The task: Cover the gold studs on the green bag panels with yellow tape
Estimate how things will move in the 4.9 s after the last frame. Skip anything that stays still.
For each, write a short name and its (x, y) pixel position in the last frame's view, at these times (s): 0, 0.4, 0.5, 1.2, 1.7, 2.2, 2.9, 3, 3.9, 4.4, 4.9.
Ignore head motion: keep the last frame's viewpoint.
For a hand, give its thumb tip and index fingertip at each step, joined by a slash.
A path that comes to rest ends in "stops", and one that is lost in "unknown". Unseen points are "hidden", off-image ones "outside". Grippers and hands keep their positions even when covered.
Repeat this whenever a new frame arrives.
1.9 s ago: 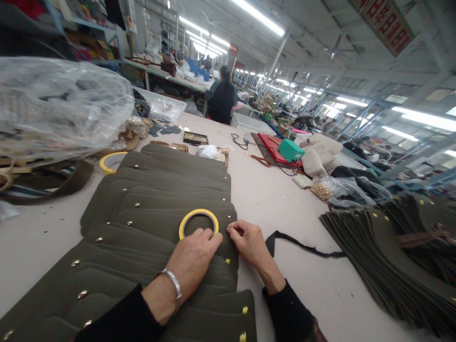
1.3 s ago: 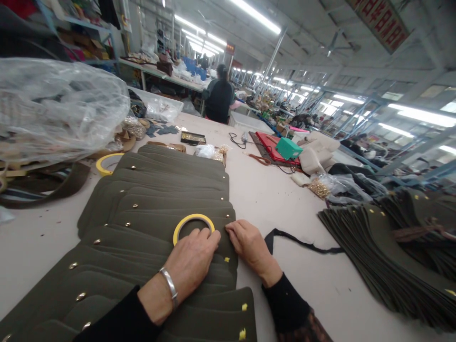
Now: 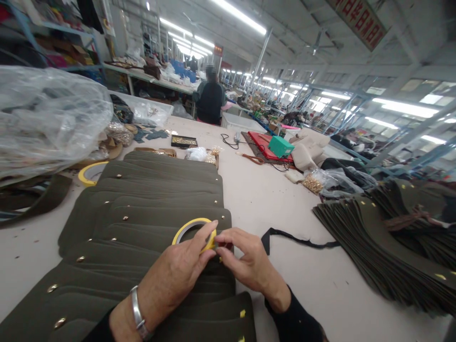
left hand: (211, 250)/(218, 224) (209, 252)/(214, 251) (207, 250)/(212, 253) (200, 250)/(207, 254) (201, 250)/(207, 254) (202, 248)/(207, 252) (206, 246)/(207, 250) (206, 246)/(207, 250) (211, 249)/(218, 232) (210, 248)/(214, 253) (214, 250)/(217, 253)
right hand: (221, 249)/(214, 244) (223, 251)/(216, 256) (223, 251)/(216, 256) (226, 242)/(227, 249) (228, 243)/(226, 251) (226, 241)/(224, 247) (225, 243)/(222, 247) (225, 243)/(222, 247) (220, 248)/(211, 249) (222, 245)/(218, 249) (234, 242)/(234, 246)

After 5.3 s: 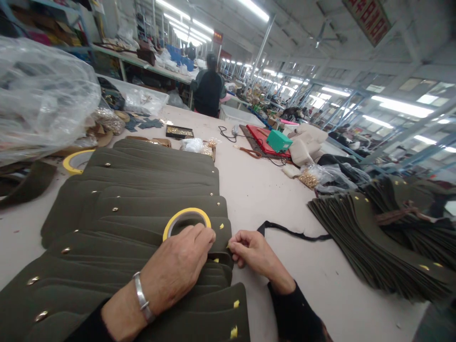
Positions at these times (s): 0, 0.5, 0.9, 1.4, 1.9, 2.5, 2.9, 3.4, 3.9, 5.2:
yellow tape roll: (187, 226) (188, 243) (188, 243) (188, 243) (188, 243) (188, 242) (190, 238) (199, 236) (197, 235) (187, 228)
left hand: (209, 245)/(212, 252) (201, 276)/(205, 285) (200, 273)/(206, 283) (199, 273)/(207, 283) (201, 273)/(206, 282) (200, 273)/(208, 282) (205, 264)/(211, 272) (210, 253)/(224, 225) (210, 257)/(223, 249) (207, 239)/(211, 241)
right hand: (230, 245)/(230, 249) (230, 261)/(225, 264) (228, 260)/(224, 267) (229, 263)/(227, 266) (228, 261)/(223, 267) (226, 266)/(223, 271) (225, 260)/(222, 267) (232, 245)/(223, 242) (224, 256)/(215, 263) (231, 224)/(230, 231)

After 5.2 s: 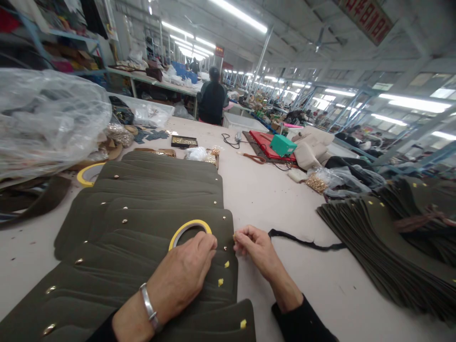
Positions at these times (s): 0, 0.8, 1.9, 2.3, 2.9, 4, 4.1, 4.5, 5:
yellow tape roll: (190, 237) (190, 237) (188, 234) (189, 235) (193, 237) (185, 228) stops
left hand: (210, 249)/(215, 251) (208, 254)/(215, 257) (209, 249)/(216, 251) (209, 248)/(221, 225) (210, 255)/(218, 254) (202, 245)/(207, 249) stops
right hand: (235, 233)/(235, 240) (228, 250)/(226, 256) (226, 247)/(225, 253) (234, 243)/(228, 239) (225, 254)/(217, 258) (224, 219)/(223, 225) (224, 219)/(224, 225) (223, 221)/(221, 226) (230, 220)/(229, 220)

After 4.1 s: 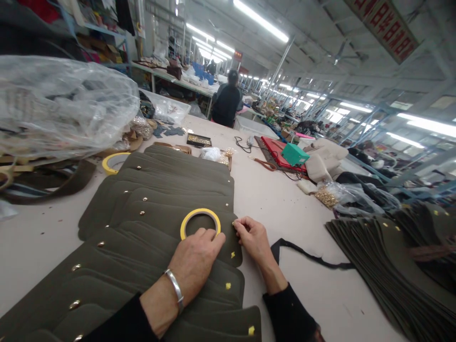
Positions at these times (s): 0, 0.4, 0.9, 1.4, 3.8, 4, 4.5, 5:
yellow tape roll: (200, 225) (200, 225) (199, 226) (203, 228) outside stops
stack of green bag panels: (140, 295) (140, 295) (140, 295) (140, 295) outside hidden hidden hidden
right hand: (236, 222)/(234, 228) (234, 224)/(231, 228) (242, 224)/(240, 224) (233, 225)/(232, 232) outside unknown

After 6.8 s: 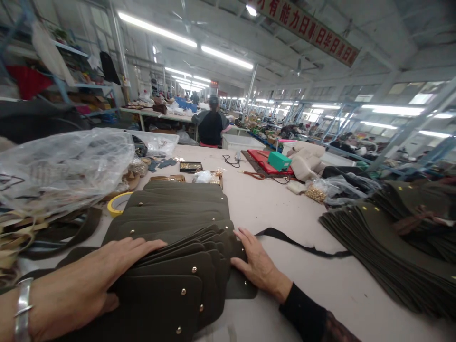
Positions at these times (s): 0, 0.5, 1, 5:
right hand: (237, 265)/(234, 237) (238, 275)/(228, 257) (221, 240)/(217, 224) outside

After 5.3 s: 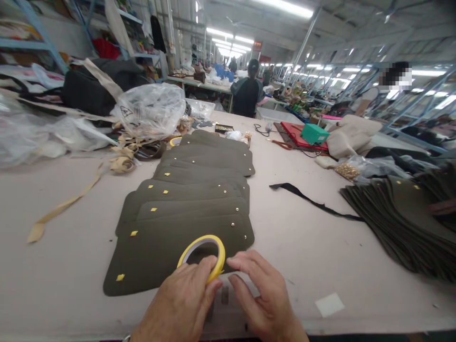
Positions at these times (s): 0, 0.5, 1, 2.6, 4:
yellow tape roll: (201, 259) (201, 255) (199, 251) (209, 247) (195, 249)
left hand: (216, 282)/(221, 275) (216, 282)/(223, 263) (214, 271)/(220, 275) (178, 276)/(173, 267) (206, 268)/(213, 241)
right hand: (239, 276)/(228, 266) (229, 276)/(222, 282) (233, 268)/(225, 273) (198, 250)/(190, 260) (221, 271)/(210, 267)

